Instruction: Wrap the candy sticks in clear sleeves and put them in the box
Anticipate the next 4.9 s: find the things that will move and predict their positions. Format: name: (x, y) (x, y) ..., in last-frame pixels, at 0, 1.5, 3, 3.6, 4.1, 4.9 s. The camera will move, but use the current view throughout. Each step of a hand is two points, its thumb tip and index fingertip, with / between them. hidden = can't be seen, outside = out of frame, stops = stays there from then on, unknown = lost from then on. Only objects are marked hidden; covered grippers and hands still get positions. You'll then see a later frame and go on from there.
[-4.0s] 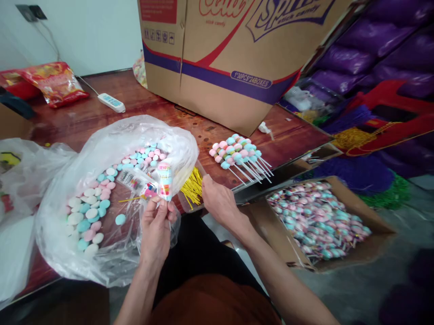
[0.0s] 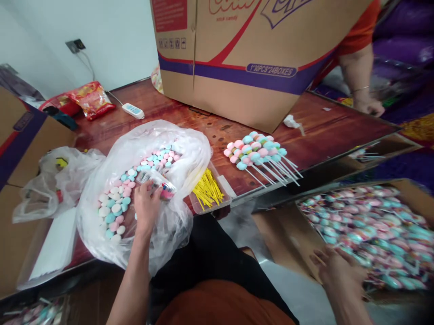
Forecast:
clear printed candy sleeve: (160, 184) (197, 192) (186, 181) (189, 185) (189, 185) (196, 191)
pastel candy stick: hidden hidden (230, 179) (234, 192) (225, 196) (210, 199)
left hand: (160, 187)/(154, 182) (201, 190)/(199, 191) (175, 180)/(177, 182) (180, 179)/(180, 184) (183, 178)/(183, 183) (197, 184)/(195, 186)
right hand: (319, 229)/(337, 244) (223, 194)/(225, 212) (258, 197)/(249, 197) (264, 207)/(256, 211) (261, 214)/(252, 213) (236, 220)/(228, 222)

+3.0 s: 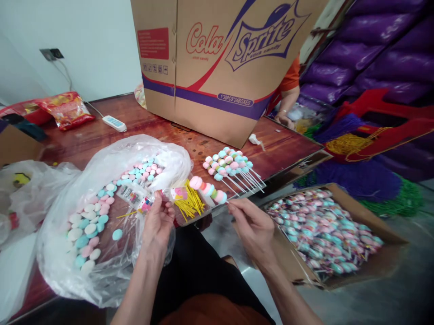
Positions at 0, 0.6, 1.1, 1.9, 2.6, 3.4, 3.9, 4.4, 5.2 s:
clear printed candy sleeve: (170, 194) (173, 198) (173, 197) (179, 203) (188, 204) (178, 201) (180, 200) (160, 204) (151, 195)
pastel candy stick: (209, 190) (213, 202) (205, 206) (192, 210) (192, 208) (181, 203) (181, 201) (161, 206) (151, 197)
left hand: (159, 193)/(161, 195) (164, 192)/(164, 197) (167, 191)/(167, 196) (180, 196)/(178, 198) (194, 199)/(195, 200) (185, 198)/(189, 200) (191, 206)/(198, 207) (171, 225)/(174, 216) (157, 214)/(158, 221)
right hand: (232, 205)/(225, 206) (237, 215)/(232, 219) (236, 221)/(228, 221) (216, 229)/(209, 231) (207, 223)/(201, 229) (202, 224)/(196, 233) (196, 224)/(197, 241) (177, 224)/(179, 246) unknown

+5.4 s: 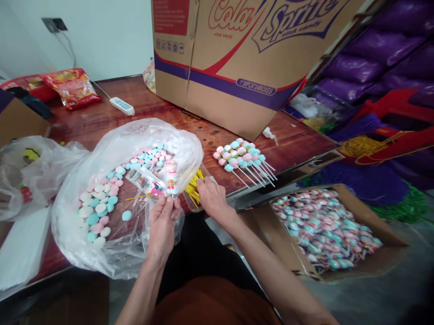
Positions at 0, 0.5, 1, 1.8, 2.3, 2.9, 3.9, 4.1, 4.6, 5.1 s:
clear printed candy sleeve: (171, 177) (174, 175) (179, 175) (199, 178) (199, 182) (201, 179) (229, 235) (255, 209) hidden hidden
pastel candy stick: (171, 179) (174, 177) (179, 176) (198, 179) (199, 184) (201, 181) (230, 233) (256, 212) hidden hidden
gold twist tie: hidden hidden (205, 185) (189, 194) (197, 203) (200, 199) (242, 204) (258, 221) hidden hidden
left hand: (177, 197)/(174, 202) (178, 194)/(171, 194) (182, 193)/(174, 192) (197, 197)/(195, 198) (197, 200)/(190, 206) (204, 200)/(198, 199) (222, 194)/(231, 203) (254, 216)/(249, 218) (258, 224)/(258, 221) (151, 185)/(150, 185)
right hand: (203, 186)/(199, 187) (210, 187)/(203, 184) (211, 185)/(207, 187) (197, 195)/(196, 200) (201, 201)/(205, 207) (205, 200)/(204, 206) (250, 208)/(246, 216) (274, 222)/(265, 227) (305, 236)/(301, 242) (271, 227)/(273, 220)

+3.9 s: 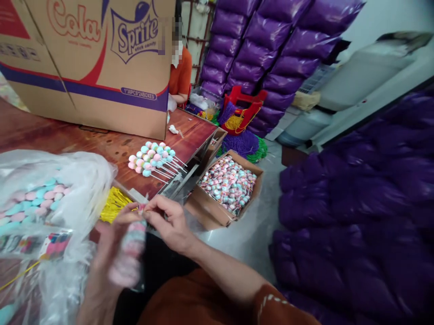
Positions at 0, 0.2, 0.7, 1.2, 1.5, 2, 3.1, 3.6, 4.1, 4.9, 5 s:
clear printed candy sleeve: (132, 251) (158, 208) hidden hidden hidden hidden hidden hidden hidden hidden hidden
pastel candy stick: (132, 248) (159, 210) hidden hidden hidden hidden hidden hidden hidden hidden hidden
gold twist tie: (141, 212) (163, 217) hidden hidden hidden hidden hidden hidden hidden hidden hidden
clear printed candy sleeve: hidden hidden hidden (52, 237) (52, 237) (53, 241) (101, 220) (83, 221) (65, 225) (73, 231) (74, 230)
pastel candy stick: hidden hidden hidden hidden hidden hidden hidden (147, 163) (113, 211) (111, 225) (108, 224)
left hand: (114, 215)/(135, 215) (159, 215)/(163, 216) (169, 218)/(170, 215) (48, 242)/(48, 242) (48, 241)/(45, 238) (53, 238)/(58, 232) (93, 219)/(92, 227) (70, 221)/(73, 225) (49, 227)/(53, 233) (63, 227)/(71, 229) (64, 227)/(74, 228)
right hand: (145, 213)/(146, 221) (168, 213)/(166, 221) (215, 202)/(216, 206) (199, 207)/(199, 199) (160, 213)/(155, 208) (87, 243)/(84, 238) (124, 203)/(134, 218) (154, 171)/(155, 174) (142, 216)/(135, 221) (138, 222)/(134, 227) (135, 223)/(131, 228)

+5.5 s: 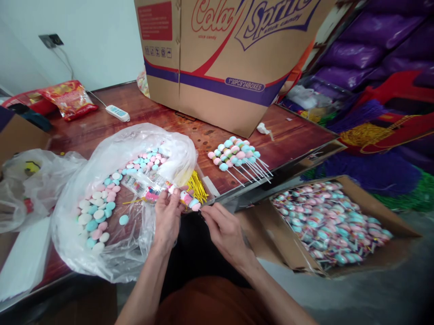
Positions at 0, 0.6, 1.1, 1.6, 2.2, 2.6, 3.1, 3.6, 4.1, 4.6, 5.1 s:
clear printed candy sleeve: (176, 193) (185, 195) (163, 194) (153, 187) (158, 178) (162, 176) (163, 177) (180, 175) (186, 179) (194, 183) (189, 178)
pastel candy stick: (185, 198) (186, 197) (164, 195) (153, 189) (158, 180) (162, 178) (163, 178) (180, 177) (186, 181) (194, 185) (189, 180)
gold twist tie: hidden hidden hidden hidden hidden hidden (198, 183) (178, 193) (184, 197) (190, 202) (192, 196)
left hand: (179, 188)/(179, 187) (188, 193)/(190, 192) (181, 205)/(182, 198) (159, 204)/(162, 206) (166, 197)/(164, 199) (168, 195)/(166, 198) (169, 193)/(163, 195) (183, 195)/(178, 193) (183, 194)/(179, 202) (190, 199)/(186, 197) (194, 196)/(191, 196)
right hand: (207, 211)/(198, 213) (202, 214)/(202, 225) (186, 207)/(181, 215) (193, 192)/(190, 192) (199, 189)/(196, 188) (196, 185)/(194, 188) (203, 182)/(201, 185) (193, 194)/(192, 200) (186, 196)/(189, 200) (195, 197)/(192, 201) (206, 200)/(193, 196)

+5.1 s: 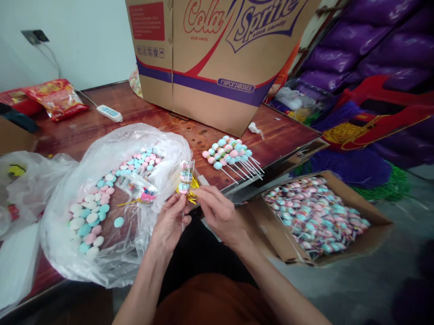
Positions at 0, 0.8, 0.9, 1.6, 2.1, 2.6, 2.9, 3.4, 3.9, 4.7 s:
clear printed candy sleeve: (185, 177) (221, 201) (242, 197) hidden hidden hidden hidden hidden hidden hidden
pastel candy stick: (185, 179) (221, 202) (240, 199) hidden hidden hidden hidden hidden hidden hidden
gold twist tie: (189, 195) (235, 207) (240, 213) hidden hidden hidden hidden hidden hidden hidden
clear printed candy sleeve: hidden hidden hidden hidden (140, 187) (178, 198) (184, 197) (186, 195) (166, 189) (163, 193)
pastel candy stick: (212, 160) (212, 160) (212, 160) (212, 160) (212, 160) (212, 160) (212, 160) (212, 160) (211, 161) (190, 200)
right hand: (202, 198)/(189, 194) (236, 208)/(231, 214) (250, 215)/(241, 219) unknown

